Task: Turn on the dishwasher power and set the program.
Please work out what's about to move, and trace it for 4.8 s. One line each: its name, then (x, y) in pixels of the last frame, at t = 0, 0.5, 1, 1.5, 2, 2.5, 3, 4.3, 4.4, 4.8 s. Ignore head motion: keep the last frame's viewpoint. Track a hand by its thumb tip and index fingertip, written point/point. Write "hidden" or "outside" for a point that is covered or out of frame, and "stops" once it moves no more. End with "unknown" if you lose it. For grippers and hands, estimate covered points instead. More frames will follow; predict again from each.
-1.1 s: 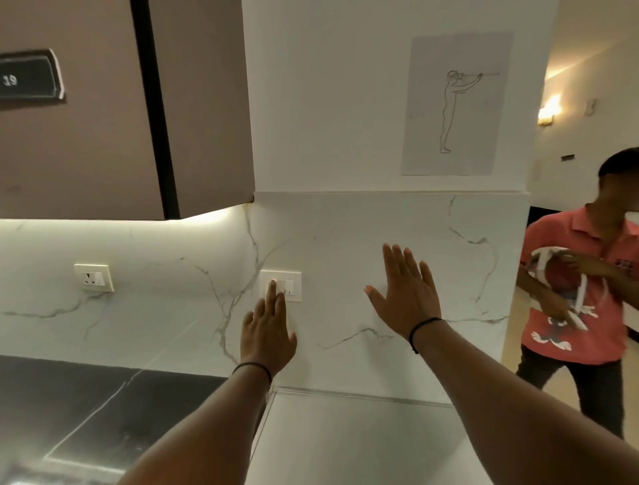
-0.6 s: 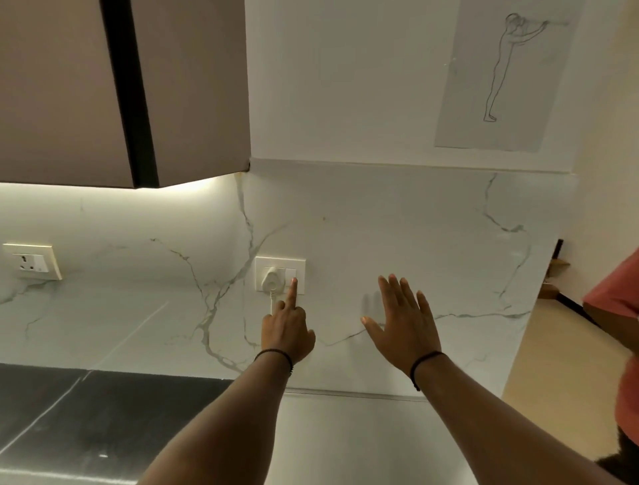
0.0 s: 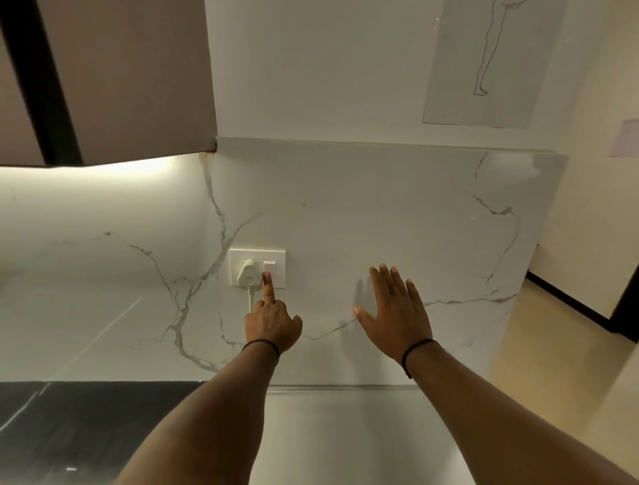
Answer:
left hand: (297, 314)/(284, 319) (293, 327)/(281, 328) (352, 345)/(316, 296) (413, 349)/(370, 285) (482, 482)/(407, 346) unknown
right hand: (358, 303)/(376, 263) (348, 308)/(366, 266) (395, 337)/(415, 285) (458, 346)/(484, 274) outside unknown

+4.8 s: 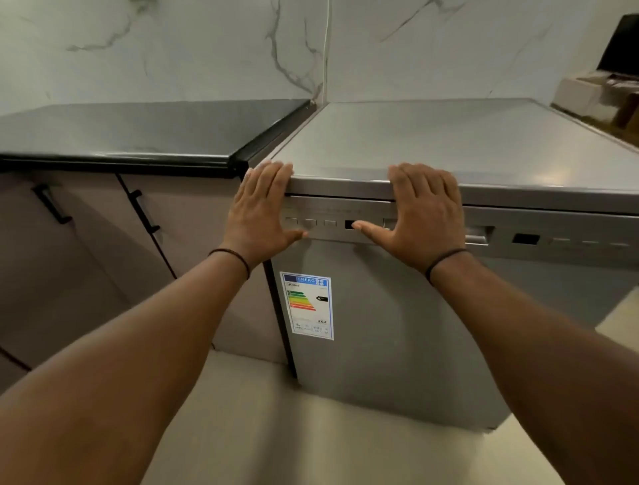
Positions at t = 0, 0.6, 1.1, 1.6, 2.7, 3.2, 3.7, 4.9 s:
left hand: (306, 233)/(289, 166) (297, 226)/(287, 173) (291, 222)/(285, 173) (285, 219)/(285, 173) (328, 249)/(296, 177) (354, 249)/(305, 179) (353, 247)/(310, 179) (355, 248)/(314, 180)
right hand: (358, 221)/(395, 173) (368, 249)/(403, 177) (367, 246)/(404, 176) (366, 245)/(404, 177) (405, 255)/(442, 176) (395, 251)/(443, 177) stops

